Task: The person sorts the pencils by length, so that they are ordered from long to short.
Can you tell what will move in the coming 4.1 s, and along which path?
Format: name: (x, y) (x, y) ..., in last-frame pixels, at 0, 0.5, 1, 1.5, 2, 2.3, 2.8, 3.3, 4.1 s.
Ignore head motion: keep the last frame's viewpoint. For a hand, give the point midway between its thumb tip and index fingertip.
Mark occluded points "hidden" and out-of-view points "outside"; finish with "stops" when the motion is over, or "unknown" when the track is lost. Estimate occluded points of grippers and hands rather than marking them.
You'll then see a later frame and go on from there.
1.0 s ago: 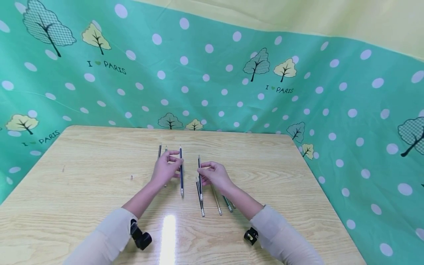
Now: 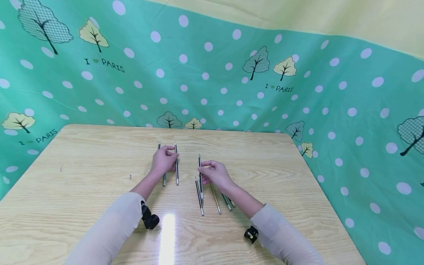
black striped pencil: (201, 177) (201, 178) (201, 177) (202, 175) (203, 175) (203, 173) (200, 167) (195, 163) (190, 162)
right hand: (196, 168) (196, 168) (197, 166) (197, 166) (199, 164) (199, 163) (196, 157) (190, 152) (185, 153)

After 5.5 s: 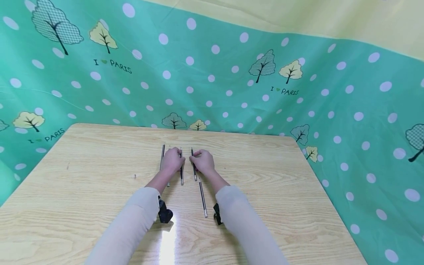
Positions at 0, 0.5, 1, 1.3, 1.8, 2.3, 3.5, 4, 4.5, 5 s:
left hand: (179, 155) (179, 156) (178, 155) (179, 155) (180, 155) (182, 156) (188, 171) (191, 182) (195, 189) (201, 191)
right hand: (188, 157) (188, 159) (188, 158) (188, 158) (190, 157) (195, 158) (206, 170) (210, 179) (212, 186) (212, 188)

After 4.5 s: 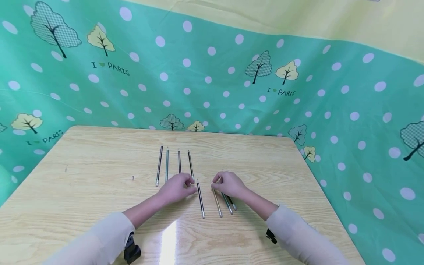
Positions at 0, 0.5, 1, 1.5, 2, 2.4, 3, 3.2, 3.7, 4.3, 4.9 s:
shorter dark blue pencil: (201, 199) (201, 199) (200, 198) (198, 191) (197, 192) (195, 191) (192, 187) (192, 187) (191, 184) (192, 181) (194, 181)
yellow pencil: (217, 200) (217, 200) (216, 198) (215, 197) (216, 196) (215, 193) (215, 191) (214, 190) (212, 189) (209, 184) (208, 182)
left hand: (193, 189) (198, 191) (199, 191) (198, 189) (197, 188) (196, 186) (193, 179) (192, 179) (191, 175) (190, 172) (192, 171)
right hand: (210, 187) (209, 188) (207, 188) (206, 188) (206, 189) (207, 185) (206, 181) (205, 180) (203, 178) (201, 175) (203, 170)

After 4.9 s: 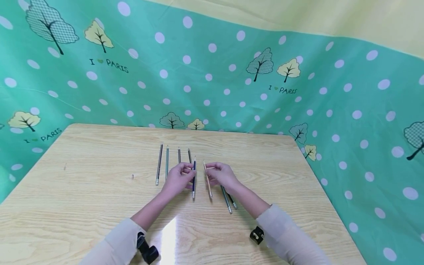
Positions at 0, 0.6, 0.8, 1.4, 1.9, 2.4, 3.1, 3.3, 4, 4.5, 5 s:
shorter dark blue pencil: (194, 180) (195, 179) (195, 179) (196, 179) (196, 179) (195, 178) (196, 178) (196, 177) (199, 168) (201, 164) (201, 163)
yellow pencil: (208, 181) (206, 180) (205, 180) (206, 180) (206, 180) (204, 179) (205, 178) (206, 178) (209, 175) (210, 173) (212, 171)
left hand: (192, 170) (192, 169) (192, 169) (192, 169) (193, 169) (192, 168) (192, 168) (193, 167) (197, 158) (198, 154) (199, 155)
right hand: (203, 170) (201, 168) (201, 167) (201, 167) (202, 167) (200, 166) (201, 167) (202, 166) (205, 163) (206, 161) (208, 157)

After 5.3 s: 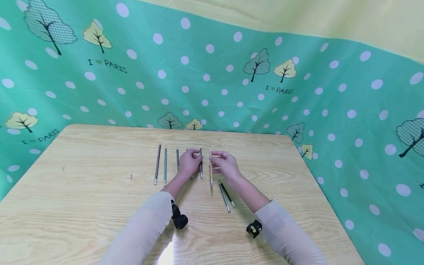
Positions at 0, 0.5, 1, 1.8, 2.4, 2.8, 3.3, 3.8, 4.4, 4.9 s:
right hand: (208, 156) (209, 155) (212, 152) (215, 151) (214, 152) (213, 153) (211, 153) (208, 153) (206, 154) (204, 155)

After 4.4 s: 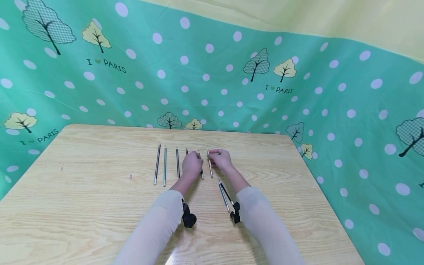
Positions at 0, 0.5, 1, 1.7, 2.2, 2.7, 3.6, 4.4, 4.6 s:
right hand: (205, 154) (204, 154) (203, 155) (203, 156) (203, 156) (203, 156) (204, 155) (211, 159) (214, 162)

